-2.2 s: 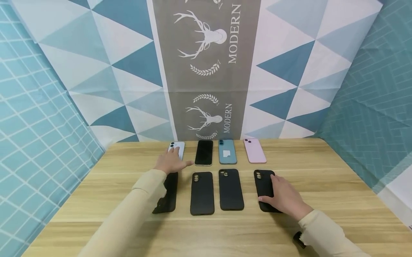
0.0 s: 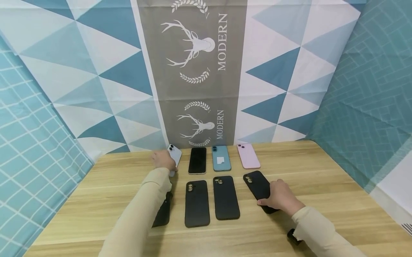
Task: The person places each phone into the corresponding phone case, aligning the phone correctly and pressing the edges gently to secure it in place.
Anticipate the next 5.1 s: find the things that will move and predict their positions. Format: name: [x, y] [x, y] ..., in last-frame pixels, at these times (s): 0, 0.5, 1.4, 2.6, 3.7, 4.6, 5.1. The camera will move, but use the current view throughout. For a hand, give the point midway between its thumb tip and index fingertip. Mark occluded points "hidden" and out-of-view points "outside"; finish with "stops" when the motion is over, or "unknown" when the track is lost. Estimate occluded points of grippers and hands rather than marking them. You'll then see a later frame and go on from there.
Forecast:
pale blue phone: [173, 157] [174, 160] [173, 157] [200, 179] [204, 187] [207, 184] hidden
black phone case with vertical camera cutout: [260, 191] [261, 190] [264, 192] [225, 186] [217, 183] stops
left hand: [166, 165] [163, 158] [162, 156] [189, 180] [201, 185] [204, 181] [205, 180]
right hand: [263, 199] [263, 197] [270, 190] [231, 187] [224, 183] stops

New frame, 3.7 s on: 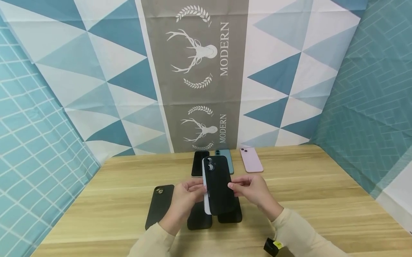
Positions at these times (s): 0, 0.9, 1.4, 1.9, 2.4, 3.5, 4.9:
black phone case with vertical camera cutout: [219, 185] [221, 185] [219, 183] [220, 182] [223, 182] [222, 185] [224, 192]
left hand: [203, 187] [206, 182] [207, 182] [206, 181] [212, 193] [210, 198] [212, 196]
right hand: [226, 185] [227, 185] [224, 185] [222, 189] [225, 190] [223, 193] [224, 187]

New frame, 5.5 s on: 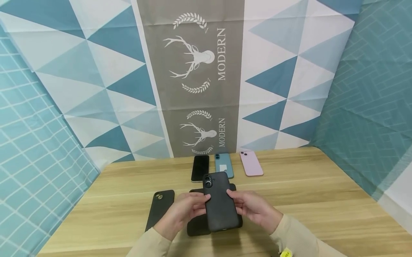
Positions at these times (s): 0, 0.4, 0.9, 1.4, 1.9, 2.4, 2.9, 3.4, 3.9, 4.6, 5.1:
black phone case with vertical camera cutout: [220, 201] [220, 202] [223, 208] [225, 213] [224, 211] [225, 219] [227, 220] [226, 222] [225, 225] [225, 213] [225, 208]
left hand: [208, 198] [207, 199] [211, 204] [211, 206] [209, 199] [212, 206] [214, 203] [209, 192] [208, 195] [210, 193] [211, 198]

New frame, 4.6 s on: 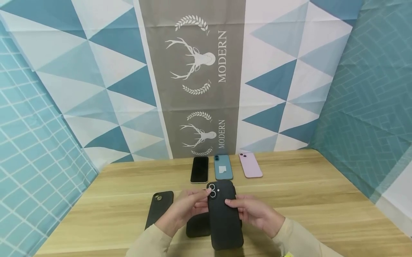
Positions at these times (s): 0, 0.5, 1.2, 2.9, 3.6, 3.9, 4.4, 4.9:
black phone case with vertical camera cutout: [225, 214] [225, 209] [223, 201] [268, 201] [269, 204] stops
left hand: [209, 194] [211, 199] [211, 202] [161, 215] [161, 218] stops
right hand: [218, 204] [220, 202] [221, 203] [271, 205] [277, 211] [275, 201] [251, 175] [245, 173]

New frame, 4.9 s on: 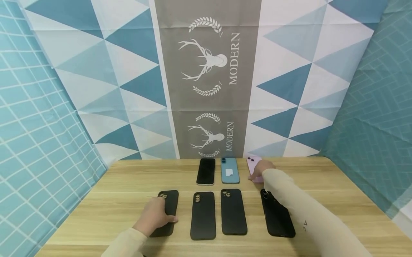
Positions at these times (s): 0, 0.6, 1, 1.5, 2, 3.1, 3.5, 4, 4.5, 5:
pink phone: [257, 168] [257, 169] [259, 168] [261, 169] [261, 168] [243, 176] [234, 183] [229, 187] [229, 189] [231, 199]
black phone case with square camera cutout: [165, 213] [165, 212] [165, 211] [165, 211] [167, 205] [192, 196] [199, 195] [207, 194] [215, 193] [218, 192]
left hand: [166, 218] [166, 217] [163, 213] [156, 212] [155, 205] [179, 193] [185, 192] [193, 191] [200, 188] [204, 189]
right hand: [252, 177] [256, 176] [260, 172] [265, 172] [266, 169] [246, 177] [238, 185] [231, 189] [223, 193] [222, 195]

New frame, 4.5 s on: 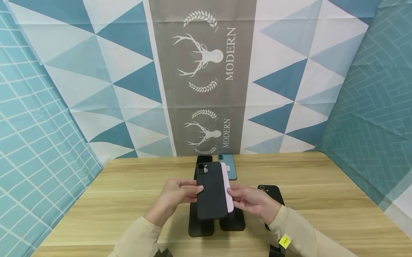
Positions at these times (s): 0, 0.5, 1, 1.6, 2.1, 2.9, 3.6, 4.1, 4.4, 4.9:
pink phone: [226, 187] [228, 197] [231, 207] hidden hidden hidden hidden hidden hidden hidden
black phone case with square camera cutout: [212, 191] [215, 190] [216, 191] [216, 194] [217, 193] [214, 192] [217, 189] [216, 190] [215, 193] [219, 196]
left hand: [197, 187] [201, 187] [201, 189] [204, 195] [209, 197] [207, 199] [208, 201] [207, 203] [207, 206] [210, 211]
right hand: [220, 190] [219, 192] [220, 193] [218, 191] [218, 193] [216, 204] [218, 203] [218, 204] [218, 204] [221, 193]

